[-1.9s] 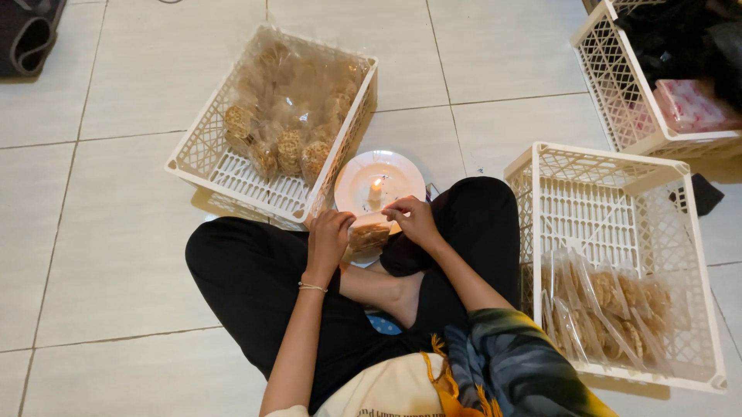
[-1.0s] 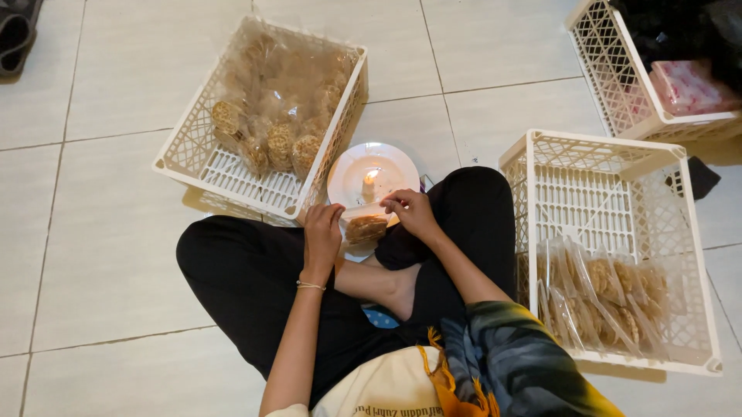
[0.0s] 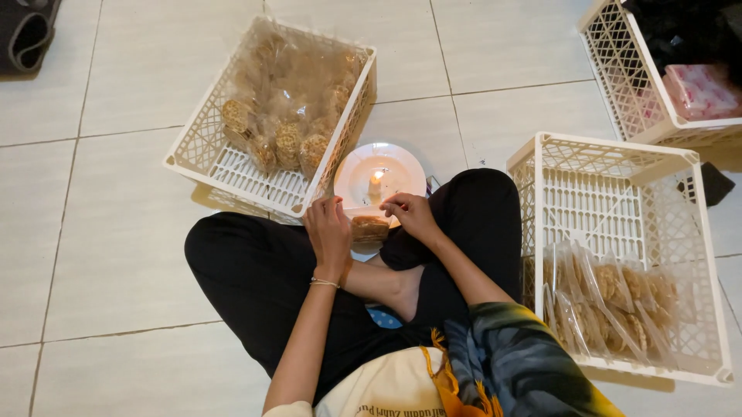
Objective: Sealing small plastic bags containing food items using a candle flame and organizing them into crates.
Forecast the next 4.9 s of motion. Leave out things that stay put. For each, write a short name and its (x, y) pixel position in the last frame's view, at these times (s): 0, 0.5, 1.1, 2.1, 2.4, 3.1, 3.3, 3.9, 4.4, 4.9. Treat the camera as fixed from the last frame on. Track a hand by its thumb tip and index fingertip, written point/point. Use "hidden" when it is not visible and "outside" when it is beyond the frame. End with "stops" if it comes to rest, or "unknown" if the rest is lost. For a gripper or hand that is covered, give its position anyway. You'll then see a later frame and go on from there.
small clear plastic bag of round crackers: (369, 232) (381, 228) (375, 225) (378, 214) (378, 201) (367, 205) (366, 208) (355, 210) stops
left hand: (342, 200)/(339, 201) (378, 210)/(372, 215) (368, 207)/(364, 217) (368, 194)/(367, 193) (346, 182)/(344, 172) (345, 188)/(346, 188) (342, 193)/(343, 194) (328, 190)/(333, 196) stops
right hand: (382, 206)/(381, 208) (382, 210)/(379, 210) (382, 206)/(377, 203) (389, 197)/(386, 202) (395, 179)/(389, 183) (386, 180)/(381, 186) (385, 184)/(380, 189) (376, 189)/(372, 195) stops

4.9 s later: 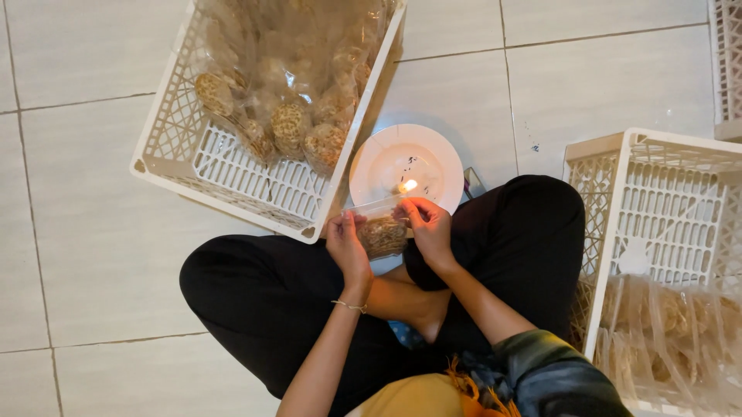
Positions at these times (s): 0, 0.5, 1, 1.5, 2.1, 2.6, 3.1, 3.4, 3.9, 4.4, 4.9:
left hand: (346, 210)/(355, 218) (348, 209)/(355, 215) (352, 206)/(358, 212) (350, 206)/(356, 213) (361, 204)/(367, 207) (362, 207)/(367, 209) (360, 207)/(363, 208) (358, 204)/(362, 205) (359, 204)/(358, 199) (355, 205)/(353, 201) (354, 216)/(355, 217)
right hand: (404, 201)/(398, 206) (407, 201)/(401, 205) (412, 200)/(404, 203) (408, 202)/(402, 205) (414, 207)/(409, 200) (415, 204)/(412, 201) (416, 201)/(413, 200) (412, 204)/(409, 198) (414, 203)/(407, 206) (413, 205)/(408, 206) (413, 213)/(409, 215)

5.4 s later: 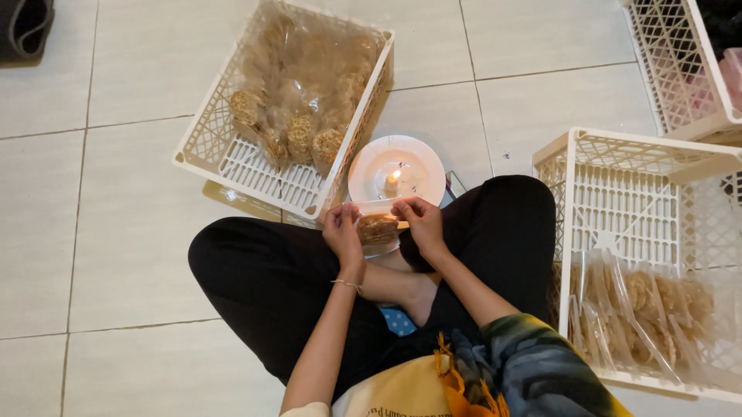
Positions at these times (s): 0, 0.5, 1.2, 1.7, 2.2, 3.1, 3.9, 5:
left hand: (346, 204)/(348, 205) (346, 200)/(350, 204) (345, 200)/(350, 207) (345, 199)/(350, 207) (346, 199)/(350, 206) (348, 200)/(352, 207) (346, 197)/(350, 205) (358, 192)/(360, 199)

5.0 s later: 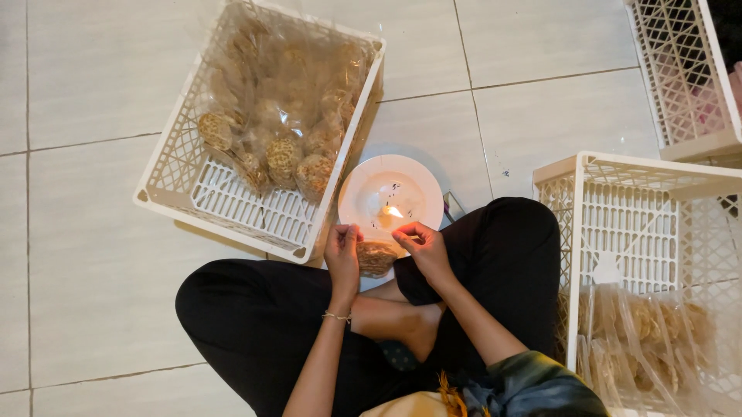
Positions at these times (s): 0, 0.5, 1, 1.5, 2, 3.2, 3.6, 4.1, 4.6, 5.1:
left hand: (354, 225)/(355, 232) (353, 225)/(354, 231) (354, 225)/(355, 233) (351, 224)/(352, 232) (349, 224)/(352, 232) (341, 220)/(345, 227) stops
right hand: (394, 235)/(396, 233) (397, 233)/(399, 231) (402, 234)/(407, 219) (403, 234)/(415, 213) (401, 235)/(409, 217) (397, 225)/(392, 230) (391, 223)/(388, 228) stops

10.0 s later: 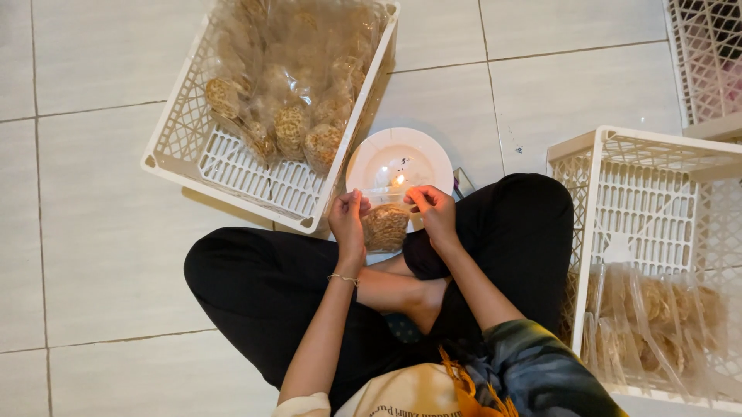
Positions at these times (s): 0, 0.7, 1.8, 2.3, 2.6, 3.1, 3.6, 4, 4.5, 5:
left hand: (355, 191)/(357, 196) (355, 190)/(357, 197) (376, 194)/(379, 200) (374, 192)/(378, 199) (373, 192)/(377, 198) (373, 191)/(376, 198) (371, 187)/(374, 196) (365, 182)/(367, 190) (359, 182)/(361, 188) (356, 182)/(360, 190)
right hand: (410, 190)/(406, 195) (410, 191)/(407, 195) (403, 208)/(405, 200) (411, 207)/(417, 190) (413, 206)/(420, 191) (415, 205)/(415, 207) (422, 200)/(415, 205) (420, 197)/(412, 204) (414, 190)/(408, 198) (411, 186)/(407, 193)

